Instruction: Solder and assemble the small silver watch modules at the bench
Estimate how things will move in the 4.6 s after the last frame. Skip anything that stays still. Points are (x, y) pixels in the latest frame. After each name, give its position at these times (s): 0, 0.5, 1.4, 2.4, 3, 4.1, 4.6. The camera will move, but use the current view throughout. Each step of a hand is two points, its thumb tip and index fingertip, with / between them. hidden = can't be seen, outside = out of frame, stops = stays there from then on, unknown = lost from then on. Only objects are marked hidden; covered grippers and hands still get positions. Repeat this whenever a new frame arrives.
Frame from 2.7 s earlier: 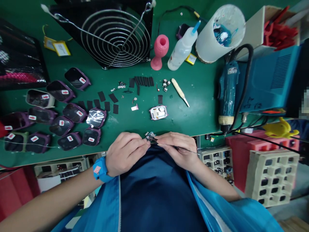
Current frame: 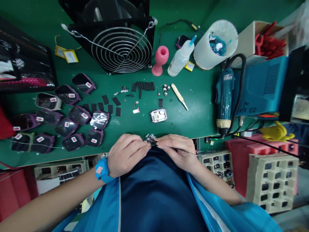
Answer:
black tweezers: (175, 148) (175, 148) (176, 148) (174, 140) (177, 152) (176, 143) (175, 143)

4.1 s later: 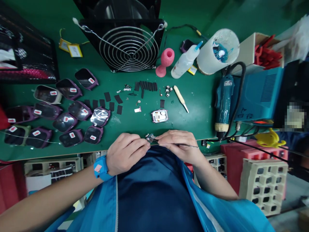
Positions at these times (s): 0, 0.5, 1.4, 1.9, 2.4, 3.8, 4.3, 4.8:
black tweezers: (176, 144) (175, 143) (174, 141) (174, 141) (175, 141) (180, 141) (190, 140) (189, 142)
left hand: (147, 146)/(150, 148) (148, 146)/(150, 147) (147, 146)/(150, 148) (147, 146)/(149, 149) (147, 147)/(149, 148) (148, 148)/(151, 148) (135, 140)/(143, 141) (136, 139)/(143, 139)
right hand: (161, 146)/(155, 147) (160, 146)/(155, 148) (159, 144)/(154, 145) (159, 144)/(155, 146) (159, 144)/(154, 145) (162, 144)/(158, 145) (167, 139)/(164, 141) (167, 141)/(164, 144)

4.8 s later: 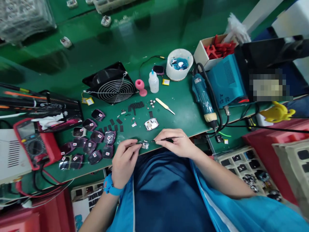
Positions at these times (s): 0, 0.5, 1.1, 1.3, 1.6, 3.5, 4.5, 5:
black tweezers: (169, 138) (164, 142) (162, 143) (162, 144) (165, 139) (175, 120) stops
dark blue soldering iron: hidden hidden hidden hidden hidden (254, 105) (183, 151) (178, 151)
left hand: (137, 147)/(141, 146) (139, 148)/(141, 145) (144, 150)/(145, 149) (144, 150)/(145, 149) (143, 148)/(144, 149) (141, 149)/(146, 147) stops
right hand: (156, 142)/(155, 145) (151, 145)/(149, 149) (150, 146)/(147, 149) (149, 147)/(146, 149) (151, 143)/(149, 146) (251, 101)/(250, 82) (174, 154)/(176, 149) (168, 154)/(172, 154)

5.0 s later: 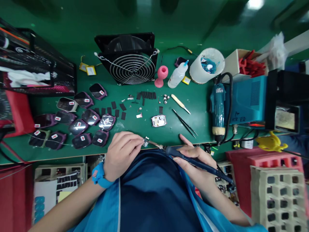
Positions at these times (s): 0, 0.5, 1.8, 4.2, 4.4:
dark blue soldering iron: (188, 159) (187, 159) (186, 141) hidden (176, 143)
left hand: (141, 142)/(144, 143) (140, 142)/(143, 144) (134, 100)/(133, 103) unknown
right hand: (174, 158)/(181, 159) (173, 159)/(179, 159) (176, 148)/(169, 146) unknown

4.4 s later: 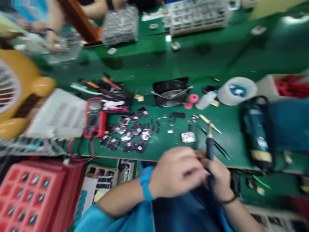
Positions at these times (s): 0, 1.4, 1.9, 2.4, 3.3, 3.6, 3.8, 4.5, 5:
small silver watch circuit board: hidden (183, 150) (184, 150) (184, 149) (183, 150) (184, 150) (184, 151) (182, 145) (183, 144)
dark blue soldering iron: (210, 158) (253, 174) (233, 177) (230, 175) (231, 175) (231, 175) (230, 175) (243, 164) (220, 159)
left hand: (198, 162)/(194, 169) (181, 148)/(183, 150) (180, 148)/(186, 144) (181, 148)/(183, 148) (180, 148)/(182, 149) (181, 149)/(182, 148) (181, 149)/(182, 148) (179, 144)/(181, 146) (174, 132)/(175, 135)
right hand: (194, 159)/(196, 165) (241, 174)/(245, 165) (217, 172)/(224, 174) (215, 170)/(222, 175) (214, 170)/(223, 174) (214, 171)/(222, 174) (214, 171)/(223, 175) (229, 168)/(227, 158) (210, 164)/(206, 161)

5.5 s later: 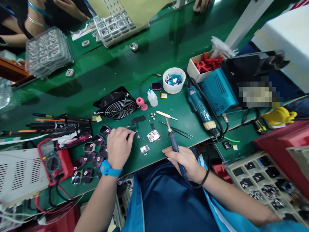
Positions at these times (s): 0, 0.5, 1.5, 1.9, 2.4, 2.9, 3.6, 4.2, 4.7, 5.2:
dark blue soldering iron: (176, 148) (176, 149) (163, 154) (164, 154) (161, 162) (182, 159) (178, 165) stops
thin solder wire: hidden hidden (84, 175) (87, 177) (98, 186) (100, 180) stops
left hand: (133, 132)/(132, 135) (144, 156)/(146, 153) (82, 180)/(85, 178) (83, 184)/(85, 183) (153, 177)/(155, 184) (141, 161)/(142, 164) (143, 161)/(146, 162) (144, 161)/(147, 162) (144, 159)/(146, 162) (139, 161)/(142, 160)
right hand: (169, 158)/(164, 158) (164, 161)/(167, 163) (157, 165)/(158, 169) (158, 166)/(159, 168) (155, 181)/(153, 180) (190, 177)/(177, 156) (173, 168)/(172, 165) stops

